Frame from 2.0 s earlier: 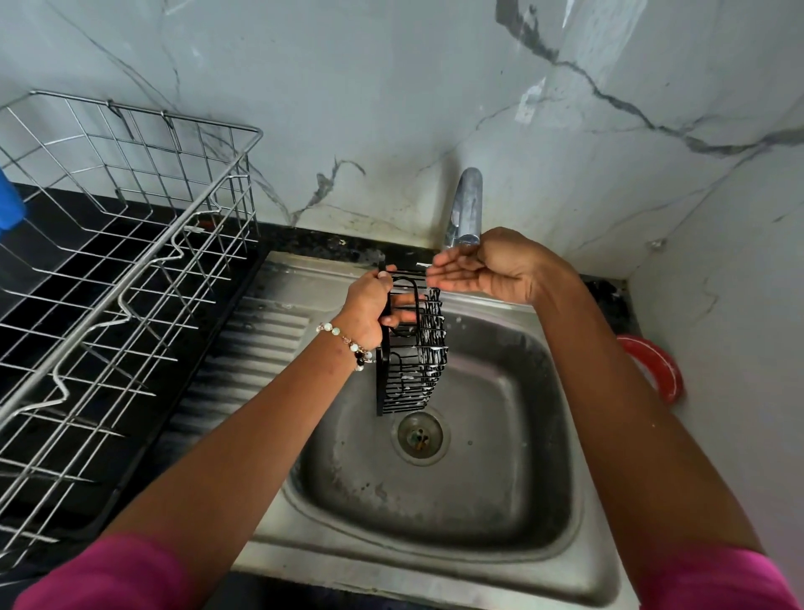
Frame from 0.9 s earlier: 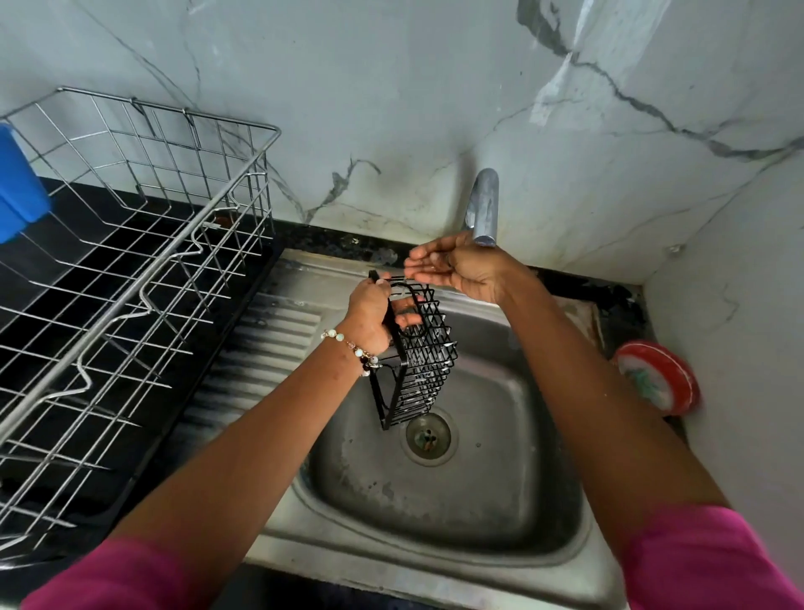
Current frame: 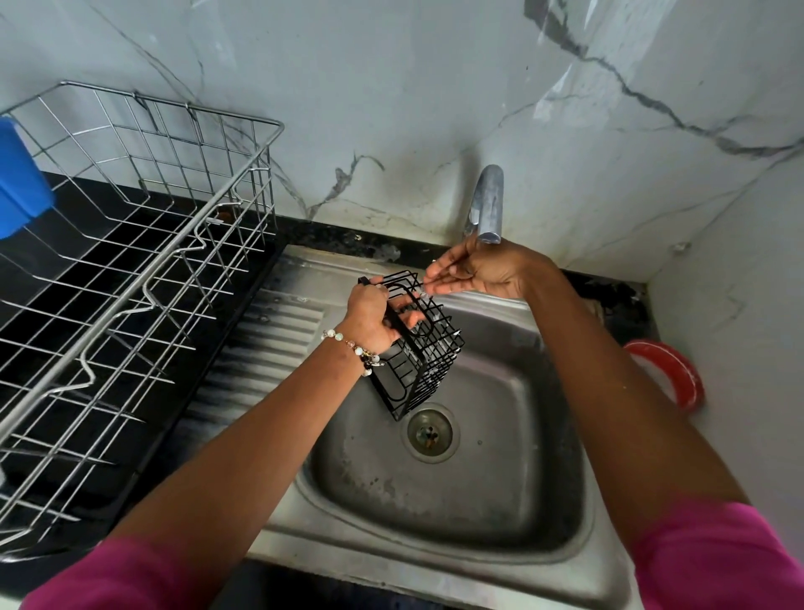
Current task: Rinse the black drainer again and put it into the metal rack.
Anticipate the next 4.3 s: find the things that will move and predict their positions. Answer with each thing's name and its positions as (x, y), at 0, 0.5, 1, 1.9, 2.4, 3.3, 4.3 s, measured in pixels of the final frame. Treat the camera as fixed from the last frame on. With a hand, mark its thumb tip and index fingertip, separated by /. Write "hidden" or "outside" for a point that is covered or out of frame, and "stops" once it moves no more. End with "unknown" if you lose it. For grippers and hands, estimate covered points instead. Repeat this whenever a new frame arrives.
black wire drainer basket: (416, 345) (409, 343) (403, 340) (404, 337) (416, 350) (412, 350) (434, 354)
left hand: (378, 296)/(387, 282) (375, 296)/(391, 296) (370, 291)/(386, 286) (371, 281)/(397, 288) (375, 294)/(391, 288) (392, 286)/(412, 296) (393, 293)/(396, 305)
right hand: (451, 280)/(428, 279) (455, 280)/(434, 285) (468, 278)/(451, 284) (478, 283)/(457, 286) (470, 271)/(450, 271) (481, 275)/(458, 278) (462, 300)/(457, 309)

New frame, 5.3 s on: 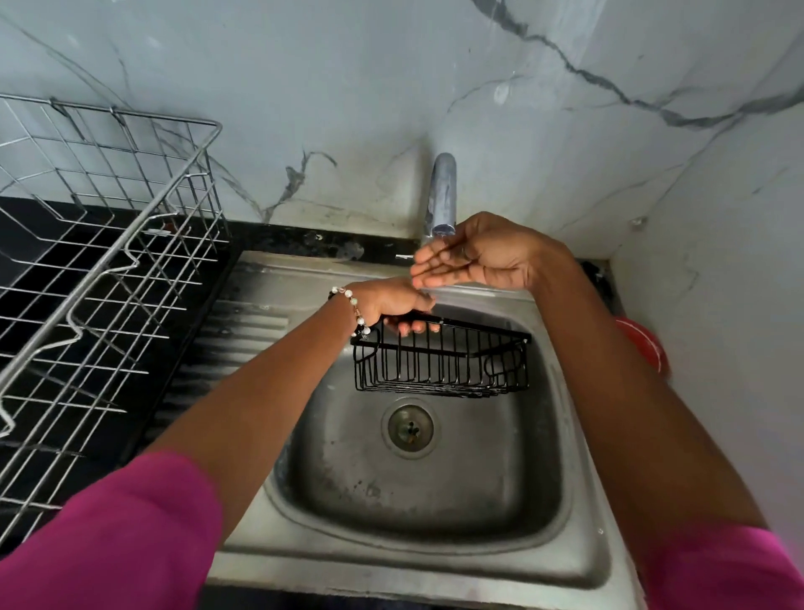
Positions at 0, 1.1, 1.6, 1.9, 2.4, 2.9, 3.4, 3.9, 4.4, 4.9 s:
black wire drainer basket: (441, 357) (407, 358) (393, 366) (376, 374) (368, 374) (378, 373) (381, 376) (382, 372) (381, 375) (394, 366)
left hand: (435, 303)/(434, 319) (411, 307)/(410, 317) (393, 320)/(401, 332) (394, 323)/(391, 347) (371, 315)/(372, 333) (382, 311)/(368, 327) (382, 310)/(379, 333) (368, 305)/(366, 329) (378, 326)/(387, 361) (398, 285)/(405, 293)
right hand: (446, 269)/(421, 268) (445, 271)/(422, 271) (437, 283)/(411, 282) (444, 288)/(422, 289) (442, 269)/(426, 274) (442, 271)/(425, 277) (442, 266)/(429, 272) (435, 288)/(443, 287) (404, 323)/(426, 316) (425, 300)/(441, 303)

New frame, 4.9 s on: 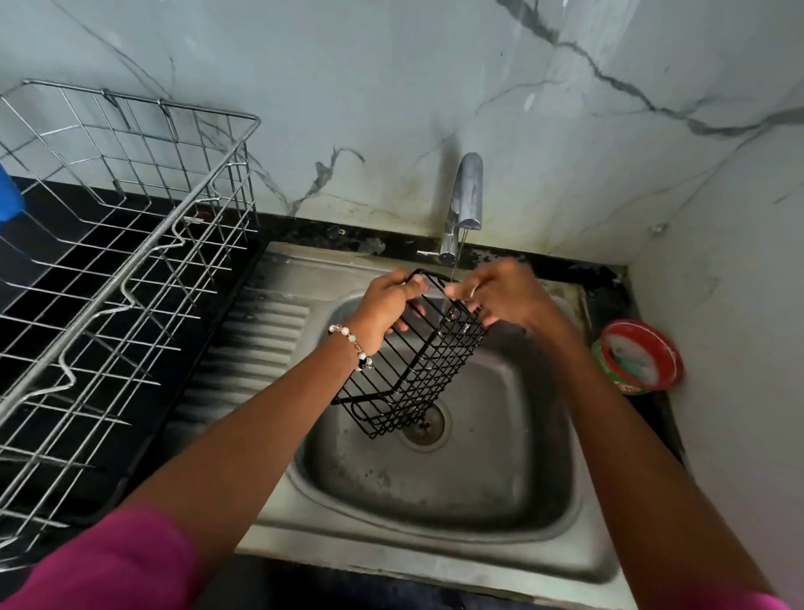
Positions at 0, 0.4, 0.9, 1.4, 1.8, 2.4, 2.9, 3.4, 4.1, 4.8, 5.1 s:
black wire drainer basket: (413, 356) (420, 362) (410, 350) (404, 352) (407, 350) (423, 363) (444, 346) (425, 353) (420, 348) (419, 342) (411, 344)
left hand: (420, 278)/(427, 286) (419, 284)/(428, 285) (380, 275)/(392, 274) (358, 280)/(373, 279) (361, 280)/(374, 279) (366, 304)/(398, 314) (433, 288)/(443, 296) (442, 288)/(444, 291) (436, 280)/(429, 301) (410, 287)/(409, 288) (391, 286)/(391, 286)
right hand: (447, 293)/(462, 297) (472, 255)/(454, 256) (468, 257)/(452, 264) (469, 264)/(447, 267) (475, 265)/(466, 267) (439, 307)/(475, 307) (442, 332)/(483, 327) (455, 246)/(440, 247) (471, 267)/(451, 267) (466, 269)/(452, 270) (462, 265)/(446, 268)

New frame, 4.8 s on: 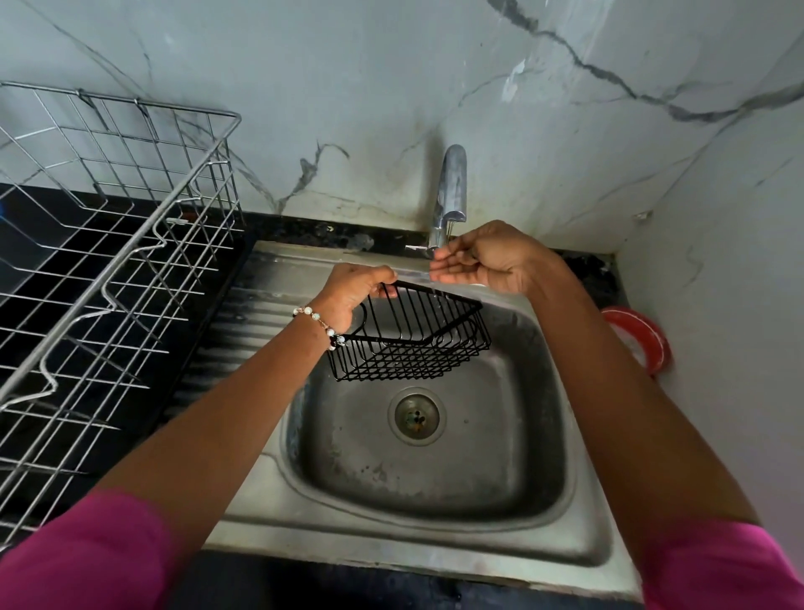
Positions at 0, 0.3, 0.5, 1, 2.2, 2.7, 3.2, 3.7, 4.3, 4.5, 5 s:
black wire drainer basket: (410, 336) (401, 339) (399, 334) (391, 332) (451, 337) (439, 317) (442, 314) (428, 303) (424, 303) (430, 305) (430, 323)
left hand: (398, 281)/(397, 283) (380, 281)/(379, 281) (368, 276)/(369, 277) (352, 276)/(351, 276) (405, 321)/(393, 328) (400, 303)/(387, 307) (400, 300)/(388, 305) (381, 294)/(371, 295) (375, 300)/(358, 288) (380, 299)/(368, 294) (385, 318)/(378, 311)
right hand: (453, 261)/(439, 263) (450, 258)/(434, 261) (451, 266)/(440, 272) (457, 280)/(443, 278) (465, 314)/(475, 289) (453, 264)/(434, 268) (445, 267)/(425, 270) (447, 261)/(426, 262) (443, 265)/(422, 268) (438, 266)/(413, 267) (427, 257)/(404, 257)

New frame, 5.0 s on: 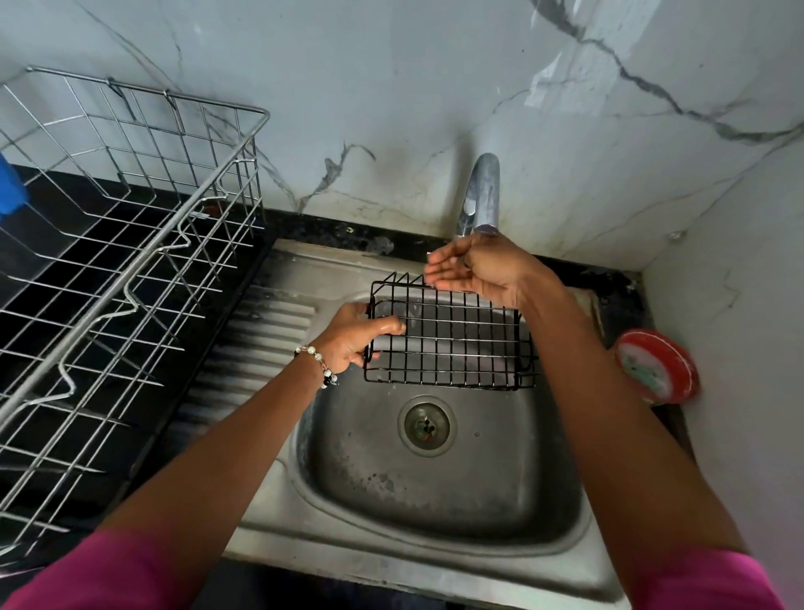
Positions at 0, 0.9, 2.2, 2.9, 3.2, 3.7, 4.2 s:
black wire drainer basket: (450, 335) (415, 313) (407, 308) (406, 311) (422, 328) (436, 329) (436, 340)
left hand: (403, 328)/(396, 319) (362, 313)/(352, 309) (358, 300)/(345, 295) (353, 306)/(336, 288) (363, 330)/(357, 277) (328, 265)/(371, 270) (362, 343)/(373, 346)
right hand: (452, 268)/(428, 267) (468, 283)/(443, 281) (475, 292)/(456, 296) (493, 267)/(481, 264) (503, 270)/(504, 308) (548, 285)/(519, 314) (523, 306)/(521, 339)

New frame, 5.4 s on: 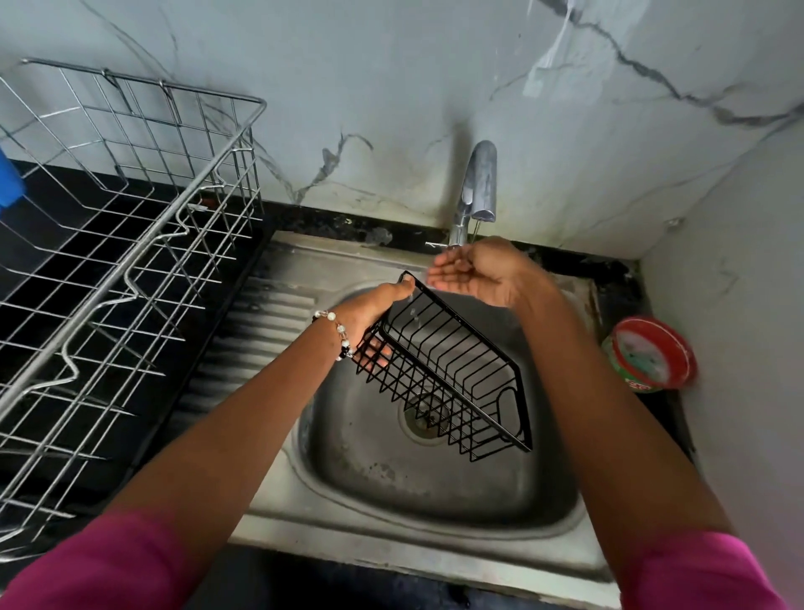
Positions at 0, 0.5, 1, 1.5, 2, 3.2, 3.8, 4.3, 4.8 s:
black wire drainer basket: (443, 371) (429, 369) (417, 365) (402, 349) (391, 319) (369, 277) (399, 287) (432, 292) (439, 292)
left hand: (419, 279)/(395, 301) (411, 269)/(386, 295) (415, 267)/(385, 287) (413, 253)/(376, 274) (395, 251)/(351, 250) (376, 222)/(320, 189) (356, 278)/(335, 216) (350, 308)/(354, 236) (363, 313)/(355, 236)
right hand: (461, 265)/(439, 268) (459, 267)/(436, 269) (455, 269)/(434, 275) (459, 280)/(442, 285) (475, 293)/(452, 292) (467, 300)/(447, 302) (467, 290)/(447, 292) (463, 291)/(443, 293) (482, 273)/(464, 264)

